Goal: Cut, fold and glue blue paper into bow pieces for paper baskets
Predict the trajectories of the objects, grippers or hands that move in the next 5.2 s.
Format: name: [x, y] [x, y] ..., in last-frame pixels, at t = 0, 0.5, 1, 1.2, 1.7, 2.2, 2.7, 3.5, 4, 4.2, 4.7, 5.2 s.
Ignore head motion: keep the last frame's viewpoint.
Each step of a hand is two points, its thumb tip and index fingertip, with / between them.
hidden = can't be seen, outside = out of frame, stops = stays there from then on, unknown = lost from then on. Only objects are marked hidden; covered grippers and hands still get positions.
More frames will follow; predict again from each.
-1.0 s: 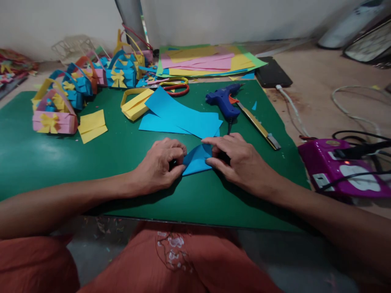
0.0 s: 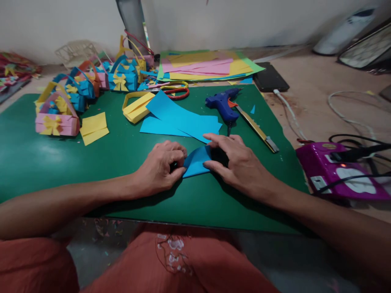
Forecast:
left hand: [183, 165]/[179, 170] [185, 166]/[179, 170] [188, 164]/[179, 170] [189, 160]/[178, 171] [185, 155]/[181, 169] [189, 163]/[186, 168] [189, 165]/[187, 167] stops
right hand: [206, 159]/[200, 136] [206, 159]/[198, 137] [205, 159]/[197, 139] [206, 159]/[198, 142] [206, 159]/[198, 150] [205, 160]/[198, 158] [205, 161]/[199, 159] stops

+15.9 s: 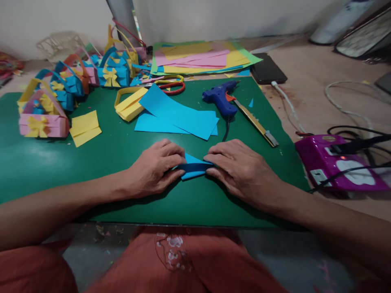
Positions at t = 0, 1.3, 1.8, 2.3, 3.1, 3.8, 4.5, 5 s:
small folded blue paper: [194, 166] [193, 178] [190, 174] [190, 158] [188, 154] stops
left hand: [185, 169]/[185, 167] [182, 192]/[184, 190] [184, 186]/[180, 188] [182, 158]/[177, 162] [180, 154]/[173, 156] stops
right hand: [207, 166]/[205, 162] [217, 187]/[209, 190] [208, 177]/[205, 180] [200, 160]/[204, 167] [201, 153]/[206, 161] [196, 155]/[207, 160] stops

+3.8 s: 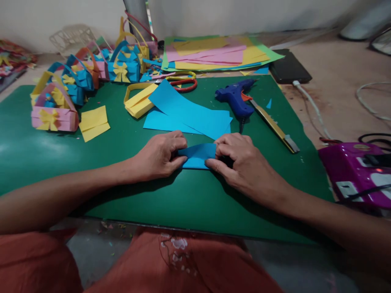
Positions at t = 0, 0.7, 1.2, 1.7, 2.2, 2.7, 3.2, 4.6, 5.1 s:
right hand: [206, 158]/[219, 164] [207, 157]/[220, 165] [208, 157]/[218, 163] [207, 157]/[219, 163] [208, 157]/[220, 162] [206, 159]/[218, 163] [205, 161]/[217, 163] [205, 160]/[218, 162] [205, 161]/[210, 152]

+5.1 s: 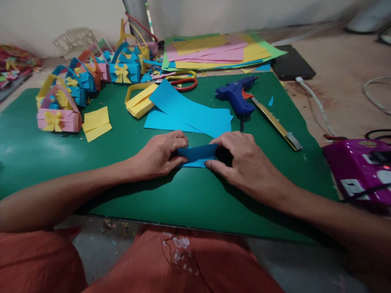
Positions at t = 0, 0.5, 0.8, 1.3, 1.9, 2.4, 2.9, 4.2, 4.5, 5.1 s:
left hand: [187, 157]/[185, 155] [183, 157]/[197, 160] [183, 161]/[188, 166] [191, 153]/[193, 148] [194, 157]/[196, 160] stops
right hand: [206, 159]/[210, 151] [211, 160]/[199, 170] [213, 163]/[198, 172] [208, 158]/[204, 163] [212, 156]/[209, 159] [213, 155]/[210, 124] [211, 157]/[208, 127] [211, 157]/[205, 131] [205, 159]/[203, 134] [213, 157]/[206, 140]

